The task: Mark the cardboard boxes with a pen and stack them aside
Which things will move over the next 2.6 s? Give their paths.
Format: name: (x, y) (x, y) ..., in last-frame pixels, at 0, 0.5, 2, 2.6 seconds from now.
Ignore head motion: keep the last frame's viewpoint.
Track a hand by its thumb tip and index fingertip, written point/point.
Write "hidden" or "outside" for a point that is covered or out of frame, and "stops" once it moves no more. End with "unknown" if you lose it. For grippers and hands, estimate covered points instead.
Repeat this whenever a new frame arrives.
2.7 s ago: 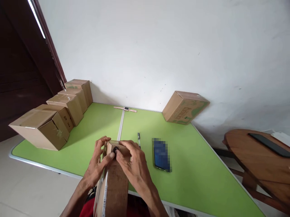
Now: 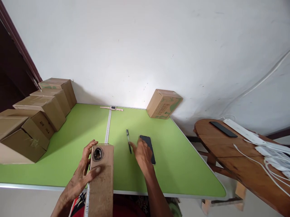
narrow cardboard box with a round black mark: (101, 181) (100, 181) (98, 191) (98, 184)
smartphone with a blue screen: (148, 148) (145, 148) hidden (142, 143)
left hand: (98, 162)/(95, 142) (99, 161)/(97, 142) (101, 169)/(99, 143) (95, 163)/(94, 143)
right hand: (132, 143)/(137, 142) (141, 151)/(146, 151) unknown

